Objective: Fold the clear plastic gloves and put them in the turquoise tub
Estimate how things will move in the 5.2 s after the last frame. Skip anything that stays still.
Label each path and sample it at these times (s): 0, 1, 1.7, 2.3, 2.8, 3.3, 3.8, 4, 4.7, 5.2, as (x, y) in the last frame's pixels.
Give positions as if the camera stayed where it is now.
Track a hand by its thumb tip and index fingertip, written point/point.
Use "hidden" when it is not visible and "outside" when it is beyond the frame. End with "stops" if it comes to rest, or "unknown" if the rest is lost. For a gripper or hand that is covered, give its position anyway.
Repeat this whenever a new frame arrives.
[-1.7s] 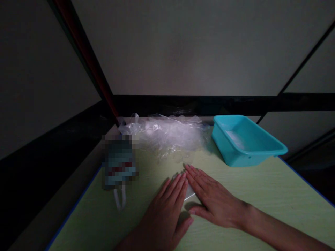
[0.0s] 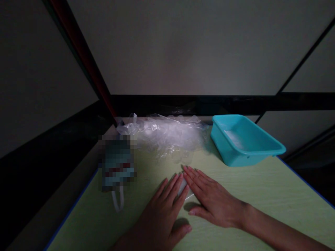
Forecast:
folded clear plastic glove: (186, 188) (187, 184) (194, 196) (194, 191) (198, 183) (192, 208) (198, 219) (198, 219) (194, 198) (193, 196)
left hand: (187, 228)/(191, 187) (176, 198)/(183, 183) (190, 203)/(190, 205) (186, 196)/(188, 197) (188, 199)/(196, 197) unknown
right hand: (189, 216)/(182, 176) (200, 193)/(194, 191) (197, 177)/(200, 182) (197, 188)/(199, 184) (210, 191)/(203, 190) (207, 223)/(194, 203) (218, 225)/(184, 198) (216, 222)/(183, 195) (200, 203)/(186, 174) (198, 199)/(187, 171)

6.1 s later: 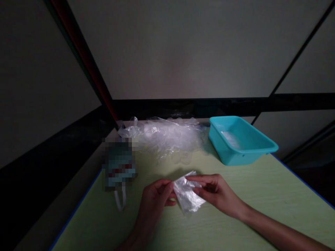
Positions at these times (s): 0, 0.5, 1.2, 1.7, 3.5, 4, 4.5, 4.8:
folded clear plastic glove: (189, 192) (188, 193) (190, 189) (219, 162) (222, 172) (217, 179) (214, 182) (213, 185)
turquoise plastic tub: (241, 141) (241, 141) (241, 141) (241, 141) (236, 186) (236, 188) (238, 190) (242, 193)
left hand: (177, 183)/(176, 187) (173, 180)/(173, 183) (173, 179)/(173, 177) (198, 173)/(193, 172) (203, 179)/(196, 178) (203, 183)/(196, 181) (203, 185)/(196, 183) (204, 189)/(201, 185)
right hand: (192, 192)/(184, 182) (192, 189)/(183, 180) (193, 184)/(186, 176) (226, 159)/(216, 150) (233, 169)/(217, 158) (233, 190)/(212, 166) (240, 198)/(216, 177) (233, 198)/(220, 195)

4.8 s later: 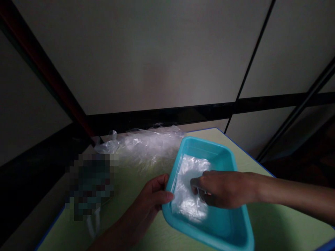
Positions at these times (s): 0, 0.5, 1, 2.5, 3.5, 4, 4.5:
turquoise plastic tub: (207, 193) (210, 195) (215, 196) (210, 134) stops
clear plastic glove: hidden hidden hidden hidden hidden (151, 138) (165, 187)
left hand: (175, 196)/(174, 193) (177, 199)/(178, 195) (181, 201)/(187, 195) unknown
right hand: (207, 199)/(197, 199) (198, 210)/(201, 215) (193, 212)/(192, 212) (226, 144)/(219, 138) (154, 143)/(154, 139) (166, 138)/(161, 132) (174, 223)/(165, 219)

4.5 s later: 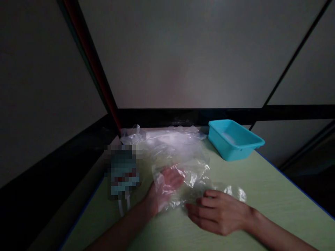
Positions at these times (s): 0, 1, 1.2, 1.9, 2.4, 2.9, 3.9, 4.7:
clear plastic glove: (188, 185) (196, 205) (198, 203) (199, 195) (202, 199) (205, 208) (198, 198) (198, 198)
left hand: (168, 165)/(177, 164) (172, 175)/(181, 168) (173, 173)/(180, 167) (179, 190)/(185, 179) (189, 208)/(199, 192) (187, 207)/(194, 190) (181, 204)/(185, 180) (182, 203)/(185, 179)
right hand: (199, 222)/(190, 216) (229, 194)/(208, 169) (234, 190)/(214, 160) (214, 193)/(208, 186) (229, 230)/(218, 221) (210, 204)/(202, 200) (213, 205)/(212, 208) (222, 194)/(229, 209)

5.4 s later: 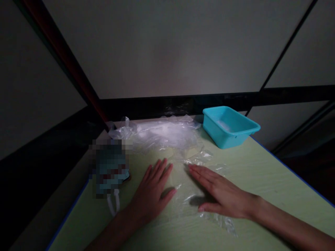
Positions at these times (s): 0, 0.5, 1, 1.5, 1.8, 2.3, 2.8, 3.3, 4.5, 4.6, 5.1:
clear plastic glove: (188, 188) (190, 189) (191, 189) (191, 189) (191, 189) (191, 189) (193, 189) (196, 188) (202, 200) (203, 207) (203, 205)
right hand: (200, 216)/(189, 172) (230, 236)/(207, 192) (226, 217)/(230, 221) (236, 211)/(233, 208) (241, 207)/(238, 202) (212, 218)/(205, 172) (219, 219)/(217, 172) (219, 217)/(218, 171) (227, 232)/(223, 182) (235, 243)/(225, 188) (194, 185)/(184, 162)

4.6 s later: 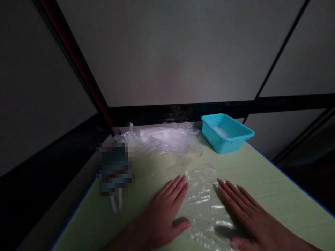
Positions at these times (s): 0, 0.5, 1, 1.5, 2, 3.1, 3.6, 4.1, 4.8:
clear plastic glove: (200, 208) (200, 207) (198, 205) (199, 207) (198, 206) (197, 202) (202, 201) (199, 202) (196, 203)
left hand: (186, 226)/(191, 187) (185, 237)/(191, 190) (173, 235)/(175, 189) (197, 187)/(188, 166) (172, 190)/(170, 169) (178, 185)/(171, 162) (200, 190)/(192, 166) (198, 182)/(191, 163) (169, 191)/(170, 171)
right hand: (230, 245)/(220, 190) (192, 188)/(183, 165) (193, 185)/(184, 164) (193, 187)/(185, 164) (193, 187)/(184, 164) (197, 177)/(186, 163) stops

